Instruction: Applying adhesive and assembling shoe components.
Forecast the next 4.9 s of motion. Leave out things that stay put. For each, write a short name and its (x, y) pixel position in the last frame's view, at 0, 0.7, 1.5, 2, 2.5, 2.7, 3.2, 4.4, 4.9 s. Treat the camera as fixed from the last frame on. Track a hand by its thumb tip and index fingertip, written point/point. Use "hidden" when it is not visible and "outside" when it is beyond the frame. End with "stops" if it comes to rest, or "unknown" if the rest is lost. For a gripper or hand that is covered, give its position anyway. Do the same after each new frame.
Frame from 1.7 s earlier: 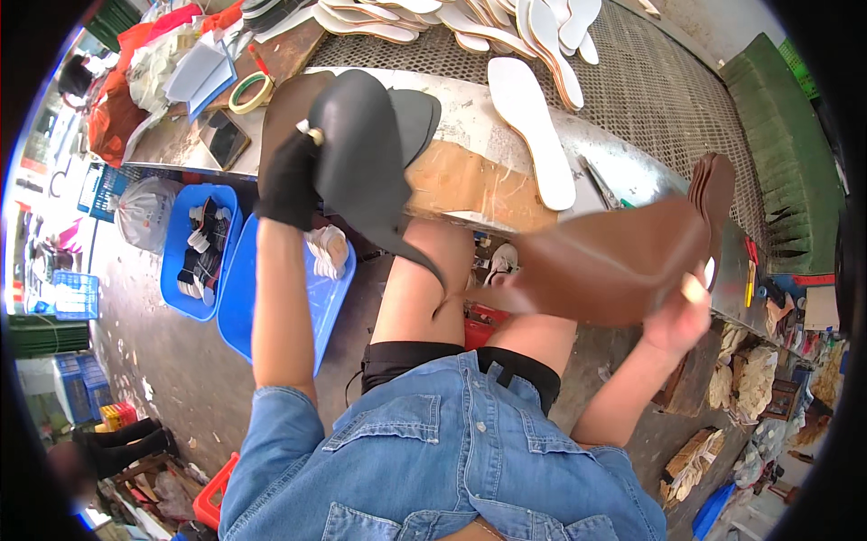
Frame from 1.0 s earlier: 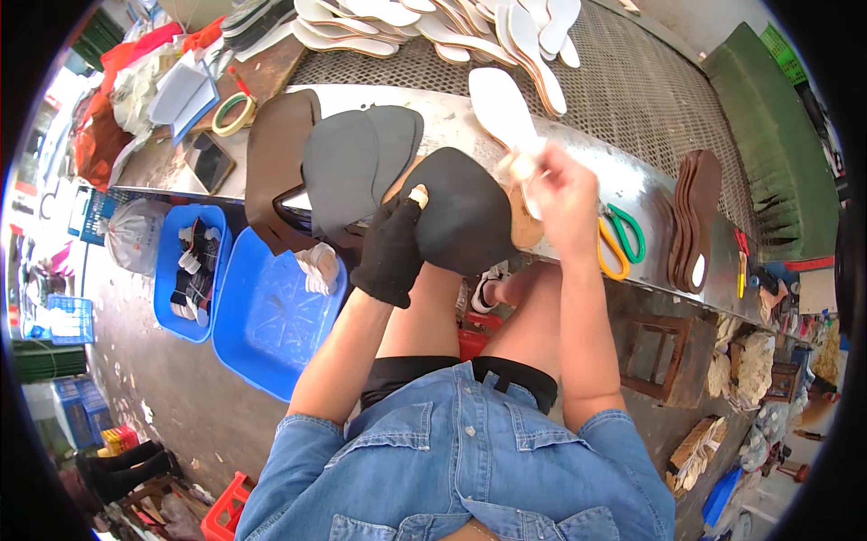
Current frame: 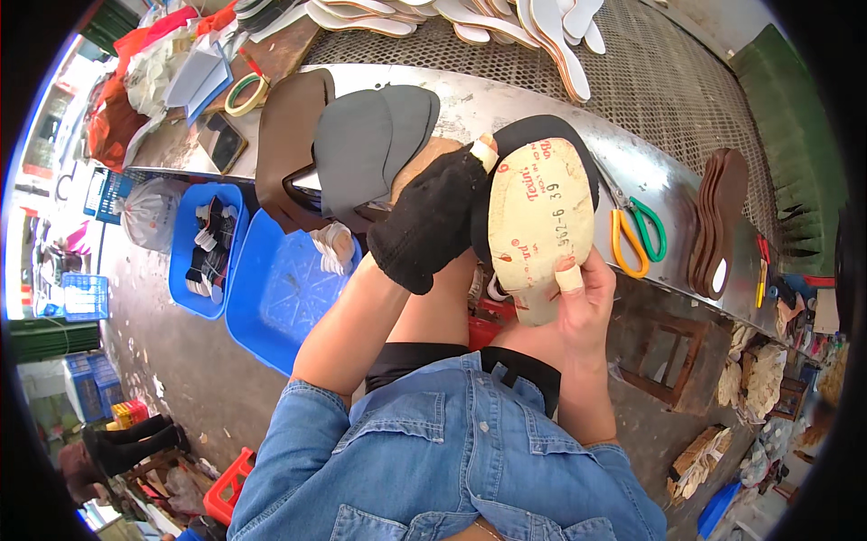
white insole board: (540, 230) (564, 187) (522, 179) (568, 191) (562, 210) (564, 208) (530, 206) (545, 218) (530, 190)
brown leather cover with gray backing: (504, 146) (511, 173) (571, 185) (520, 171) (540, 194) (539, 197) (591, 206) (577, 186) (575, 185)
left hand: (481, 140)/(508, 173) (498, 144)/(530, 138) (512, 201)/(513, 183) (543, 242)/(527, 219) (532, 242)/(506, 239) (523, 247)/(512, 240) (496, 151)/(523, 156) (510, 242)/(527, 196) (523, 214)/(524, 201)
right hand: (566, 260)/(549, 233) (572, 259)/(565, 257) (549, 241)/(549, 232) (576, 236)/(573, 190) (587, 225)/(575, 179) (590, 220)/(580, 182) (544, 246)/(541, 213) (613, 199)/(625, 164) (570, 193)/(584, 207)

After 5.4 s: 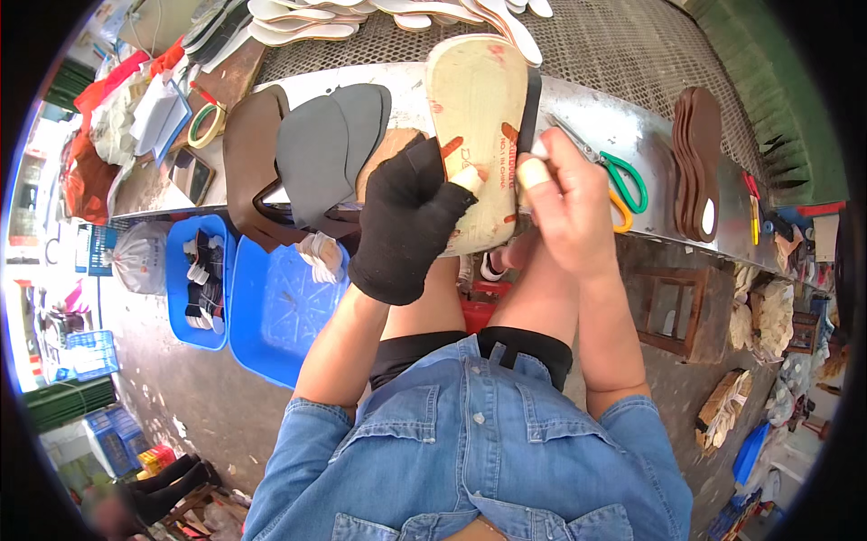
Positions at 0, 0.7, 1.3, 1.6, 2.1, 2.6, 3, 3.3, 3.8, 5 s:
white insole board: (478, 146) (491, 177) (483, 178) (491, 196) (494, 230) (497, 225) (509, 89) (456, 99) (469, 132) (475, 165)
brown leather cover with gray backing: (528, 128) (530, 209) (507, 192) (514, 210) (521, 247) (510, 260) (499, 114) (474, 59) (510, 100) (518, 160)
left hand: (478, 175)/(476, 160) (488, 181)/(499, 162) (470, 164)/(484, 156) (482, 184)/(490, 173) (489, 230)/(496, 172) (472, 236)/(511, 164) (498, 164)/(498, 169) (450, 111)/(451, 81) (457, 141)/(465, 109) (465, 170)/(476, 145)
right hand: (521, 163)/(533, 173) (511, 155)/(504, 180) (502, 236)/(498, 196) (538, 169)/(529, 151) (617, 156)/(629, 132) (597, 152)/(597, 127) (599, 143)/(607, 135) (552, 186)/(559, 169) (547, 177)/(551, 156) (539, 184)/(552, 152)

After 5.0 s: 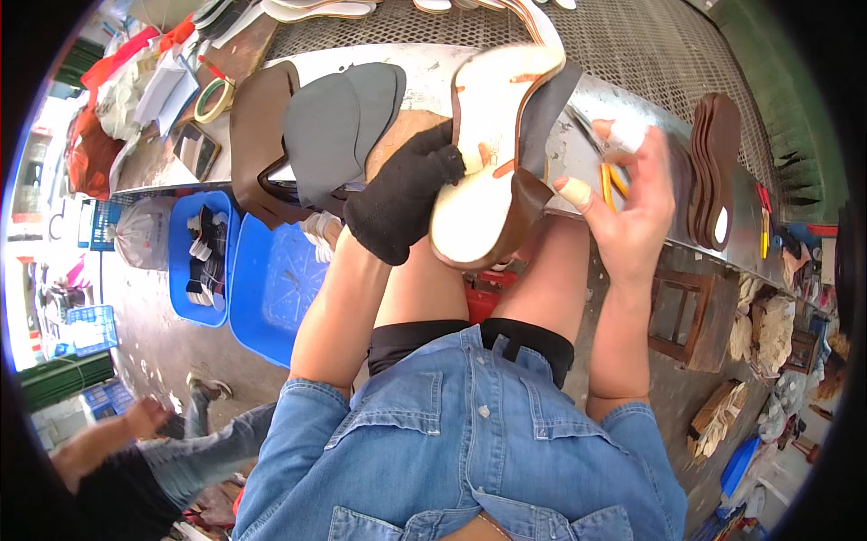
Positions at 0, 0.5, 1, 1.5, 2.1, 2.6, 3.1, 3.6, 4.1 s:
white insole board: (490, 151) (512, 78) (519, 87) (516, 105) (527, 108) (538, 105) (531, 100) (527, 111) (437, 253)
brown leather cover with gray backing: (536, 149) (526, 186) (522, 208) (513, 242) (525, 238) (539, 235) (535, 233) (515, 223) (447, 192)
left hand: (480, 155)/(492, 130) (522, 156)/(523, 125) (502, 137)/(524, 135) (492, 145)/(504, 139) (515, 165)/(529, 153) (525, 163)/(531, 142) (523, 172)/(531, 142) (527, 174)/(523, 157) (428, 162)/(458, 208)
right hand: (557, 176)/(573, 143) (552, 147)/(568, 153) (549, 172)/(569, 174) (513, 195)/(524, 190) (588, 138)/(592, 139) (571, 155)/(579, 150) (546, 139)/(553, 150) (567, 167)/(564, 174) (512, 160)/(510, 159)

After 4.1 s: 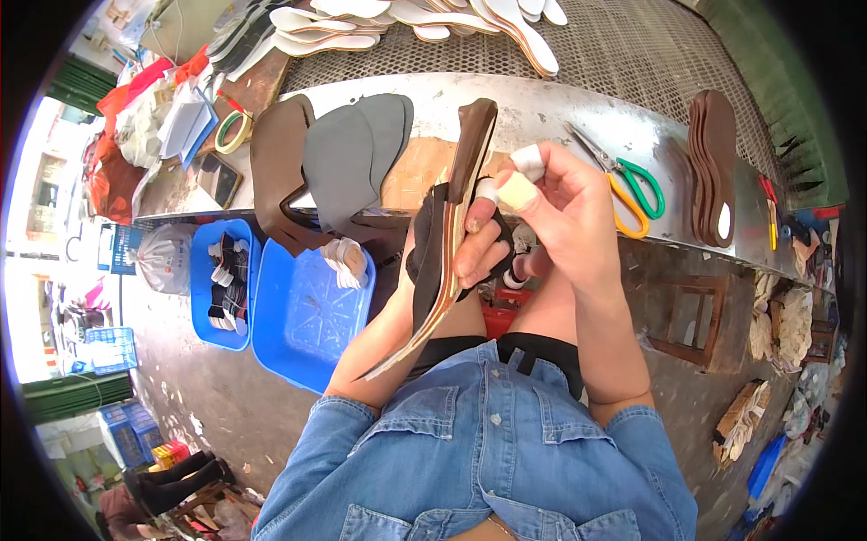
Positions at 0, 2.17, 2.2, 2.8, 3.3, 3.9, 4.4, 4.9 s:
white insole board: (447, 264) (451, 232) (452, 235) (431, 294) (433, 287) (437, 289) (438, 291) (459, 287)
brown leather cover with gray backing: (454, 210) (366, 272) (366, 274) (355, 284) (353, 312) (357, 311) (354, 306) (364, 269)
green and yellow scissors: (623, 180) (614, 176) (614, 177) (529, 303) (528, 317) (527, 316) (533, 311) (559, 292)
left hand: (436, 185)/(464, 224) (459, 273)/(438, 196) (461, 274)/(438, 199) (417, 303)/(440, 271) (429, 301)/(427, 265) (430, 300)/(432, 267) (431, 301)/(434, 264) (444, 302)/(458, 257)
right hand: (505, 178)/(505, 177) (629, 198)/(639, 176) (629, 199)/(638, 177) (539, 328)/(549, 293) (532, 346)/(542, 309) (528, 344)/(541, 312) (536, 341)/(548, 307) (555, 307)/(575, 285)

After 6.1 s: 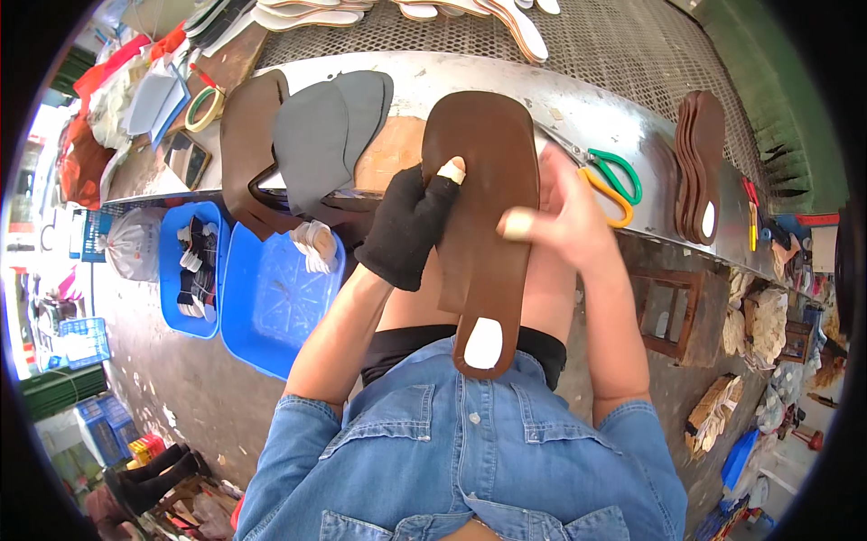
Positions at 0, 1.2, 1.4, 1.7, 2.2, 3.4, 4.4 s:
white insole board: (484, 342) (527, 305) (516, 316) (520, 244) (556, 161) (487, 133) (445, 97)
brown leather cover with gray backing: (485, 216) (483, 191) (476, 196) (450, 156) (535, 161) (530, 125) (493, 74)
left hand: (464, 167)/(476, 192) (477, 170)/(476, 164) (459, 157)/(466, 162) (442, 146)/(438, 144) (528, 242)/(510, 218) (493, 156)/(493, 141) (467, 131)/(466, 112)
right hand: (520, 181)/(528, 150) (500, 190)/(517, 164) (491, 178)/(501, 168) (474, 226)/(511, 157) (580, 146)/(553, 123) (523, 178)/(505, 168) (491, 199)/(511, 139)

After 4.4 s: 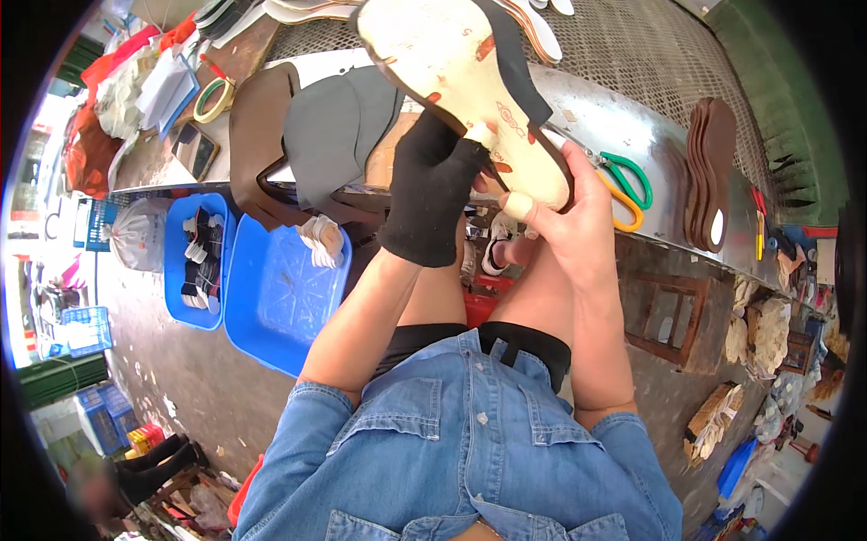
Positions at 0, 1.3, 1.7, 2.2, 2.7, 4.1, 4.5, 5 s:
white insole board: (467, 95) (508, 153) (502, 152) (548, 109) (556, 121) (512, 150) (508, 165) (533, 173)
brown leather cover with gray backing: (516, 74) (543, 140) (536, 130) (554, 144) (562, 159) (544, 140) (539, 159) (558, 212)
left hand: (489, 130)/(487, 110) (486, 106)/(507, 91) (481, 97)/(498, 92) (520, 173)/(493, 93) (511, 172)/(496, 119) (512, 145)/(501, 142) (478, 122)/(500, 116) (525, 162)/(524, 140)
right hand: (510, 200)/(531, 140) (521, 163)/(519, 166) (513, 158)/(517, 153) (580, 153)/(601, 137) (591, 168)/(603, 157) (510, 193)/(518, 208) (518, 201)/(519, 204) (574, 134)/(549, 138)

